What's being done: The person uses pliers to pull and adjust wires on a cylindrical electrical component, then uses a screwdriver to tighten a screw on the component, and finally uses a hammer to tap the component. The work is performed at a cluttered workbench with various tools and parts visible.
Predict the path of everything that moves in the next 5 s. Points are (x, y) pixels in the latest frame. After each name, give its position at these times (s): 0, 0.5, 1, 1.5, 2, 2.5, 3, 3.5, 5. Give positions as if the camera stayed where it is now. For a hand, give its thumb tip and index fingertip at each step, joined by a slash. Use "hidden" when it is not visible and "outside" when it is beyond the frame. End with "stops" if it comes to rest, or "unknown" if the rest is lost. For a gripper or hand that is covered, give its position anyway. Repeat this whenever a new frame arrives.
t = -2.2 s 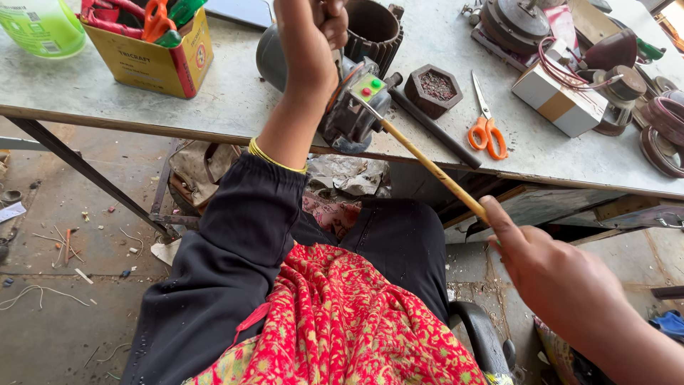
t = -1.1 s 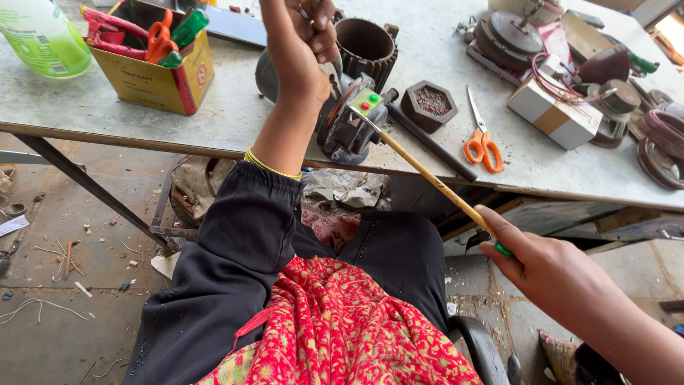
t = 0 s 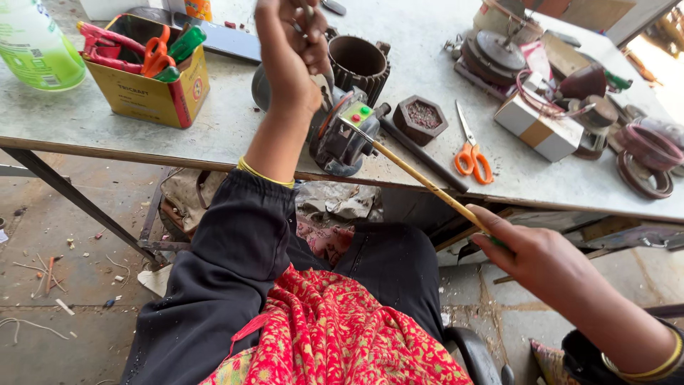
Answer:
long green-handled screwdriver: (438, 192) (440, 177) (458, 210) (441, 201) (444, 199) (441, 198) (441, 198) (441, 198) (448, 197)
metal long-nose pliers: (318, 75) (313, 75) (336, 66) (330, 74) (335, 72) (334, 81) stops
left hand: outside/(311, 15) (255, 0)/(296, 34) (309, 5)/(331, 36) (300, 1)/(321, 40) (313, 7)/(331, 43) (305, 16)/(329, 47) (292, 16)/(324, 49) (288, 16)/(323, 48) (283, 12)/(324, 46)
right hand: (477, 249)/(471, 200) (499, 229)/(484, 184) (507, 277)/(492, 233) (473, 266)/(466, 213) (490, 251)/(472, 225) (486, 250)/(480, 225) (490, 256)/(478, 225) (488, 253)/(479, 223) (505, 250)/(487, 224)

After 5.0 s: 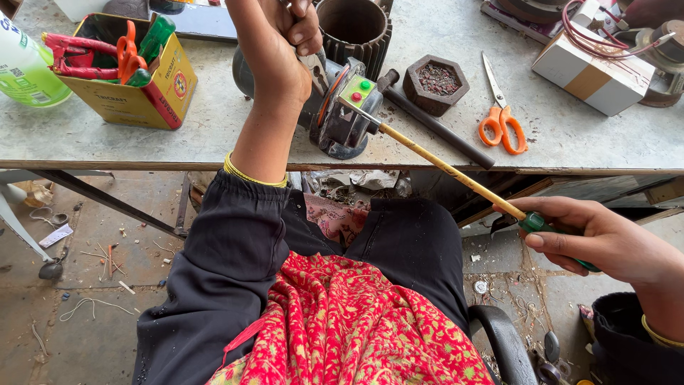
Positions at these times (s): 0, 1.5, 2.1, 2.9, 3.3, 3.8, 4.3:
long green-handled screwdriver: (464, 179) (466, 168) (441, 186) (444, 180) (506, 160) (456, 131) (453, 133)
metal long-nose pliers: (310, 59) (309, 58) (301, 62) (298, 56) (293, 74) (339, 135) (380, 182)
left hand: outside/(292, 16) outside/(287, 13) outside/(279, 4) outside/(281, 0) (344, 86)/(335, 30) (419, 194)/(403, 148) (415, 311)/(456, 228)
right hand: (532, 241)/(512, 208) (550, 226)/(521, 182) (492, 248)/(484, 191) (506, 226)/(501, 188) (522, 214)/(536, 184) (456, 156)/(469, 133) (425, 219)/(399, 193)

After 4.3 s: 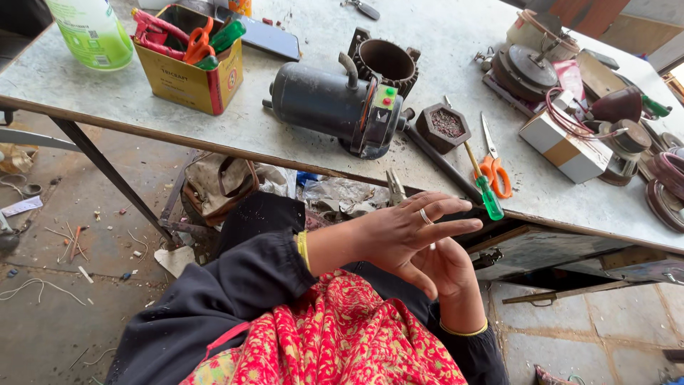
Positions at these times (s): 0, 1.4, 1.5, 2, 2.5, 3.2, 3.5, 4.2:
metal long-nose pliers: (400, 197) (404, 220) (405, 220) (399, 220) (391, 211) (400, 190) (412, 191) (462, 126)
grey cylindrical electrical component: (333, 105) (365, 136) (365, 136) (353, 137) (340, 139) (363, 144) (369, 147) (369, 129)
left hand: (430, 300)/(476, 224) (380, 175)/(344, 109) (378, 178)/(344, 109) (374, 163)/(322, 108) (366, 159)/(307, 112) (367, 185)/(347, 118) (366, 187)/(371, 109) (374, 164)/(347, 100)
right hand: (437, 232)/(414, 211) (416, 232)/(399, 214) (419, 232)/(401, 213) (414, 232)/(395, 216) (408, 224)/(389, 211) (404, 212)/(402, 186) (418, 214)/(416, 188) (476, 152)/(476, 136)

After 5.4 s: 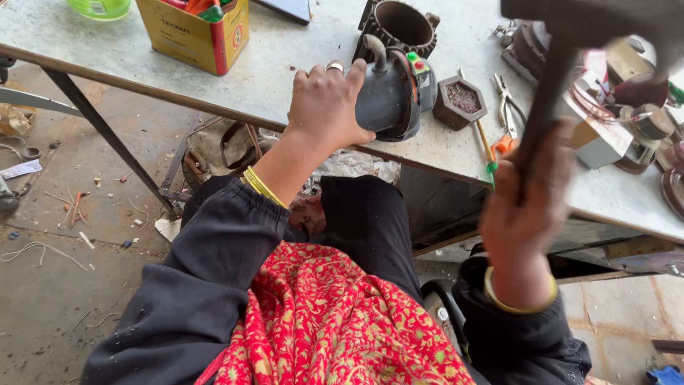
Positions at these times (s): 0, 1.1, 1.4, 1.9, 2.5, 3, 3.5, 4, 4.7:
grey cylindrical electrical component: (374, 99) (366, 102) (366, 92) (377, 94) (374, 94) (365, 85) (366, 88) (357, 72) (361, 79)
dark claw hammer: (554, 86) (457, 114) (450, 102) (464, 125) (481, 145) (467, 151) (446, 154) (438, 147) (573, 130)
left hand: (367, 138)/(353, 61) (367, 134)/(356, 54) (368, 138)/(358, 57) (372, 137)/(365, 60) (368, 130)/(355, 52) (361, 122)/(340, 49) (361, 124)/(344, 47) (347, 126)/(343, 37) (341, 124)/(338, 45)
right hand: (512, 156)/(564, 125) (456, 167)/(466, 123) (477, 160)/(477, 134) (455, 176)/(482, 140) (467, 188)/(481, 169) (455, 197)/(475, 168) (435, 186)/(467, 147) (435, 196)/(457, 155) (517, 162)/(538, 144)

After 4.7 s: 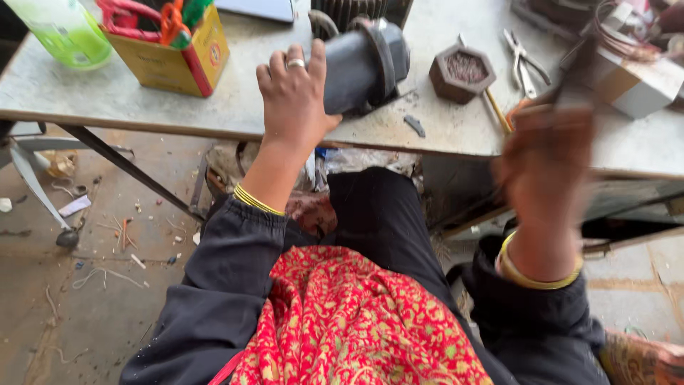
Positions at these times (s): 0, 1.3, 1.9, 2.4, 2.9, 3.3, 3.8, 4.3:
grey cylindrical electrical component: (345, 73) (354, 89) (366, 93) (370, 95) (372, 97) (372, 96) (366, 90) (362, 83)
dark claw hammer: (572, 86) (555, 117) (476, 132) (454, 135) (434, 140) (444, 136) (446, 148) (444, 148)
left hand: (335, 121)/(314, 43) (338, 133)/(322, 57) (345, 138)/(353, 53) (350, 140)/(364, 59) (352, 140)/(367, 62) (353, 139)/(362, 61) (352, 136)/(354, 58) (352, 133)/(347, 51)
right hand: (517, 131)/(538, 107) (512, 165)/(553, 123) (460, 174)/(467, 148) (442, 174)/(446, 150) (430, 175)/(432, 152) (435, 174)/(437, 152) (456, 170)/(439, 158) (445, 173)/(428, 157)

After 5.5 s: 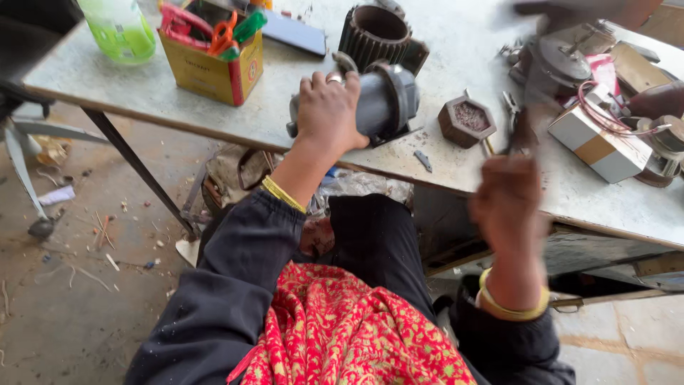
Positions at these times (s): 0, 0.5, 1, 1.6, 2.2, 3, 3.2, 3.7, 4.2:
grey cylindrical electrical component: (363, 104) (361, 101) (364, 102) (364, 102) (384, 106) (387, 107) (382, 108) (378, 113) (369, 98)
dark claw hammer: (534, 96) (557, 116) (514, 100) (471, 95) (422, 125) (452, 138) (421, 155) (525, 149) (440, 168)
left hand: (362, 145)/(346, 71) (361, 140)/(346, 69) (362, 138)/(346, 71) (369, 142)/(354, 74) (365, 149)/(345, 91) (370, 151)/(349, 97) (366, 150)/(346, 94) (360, 154)/(339, 101) (359, 144)/(332, 94)
right hand: (490, 177)/(505, 154) (517, 168)/(528, 157) (489, 159)/(496, 148) (449, 151)/(470, 114) (434, 179)/(427, 144) (434, 198)/(433, 194) (438, 219)/(440, 196) (506, 201)/(519, 174) (448, 206)/(450, 186)

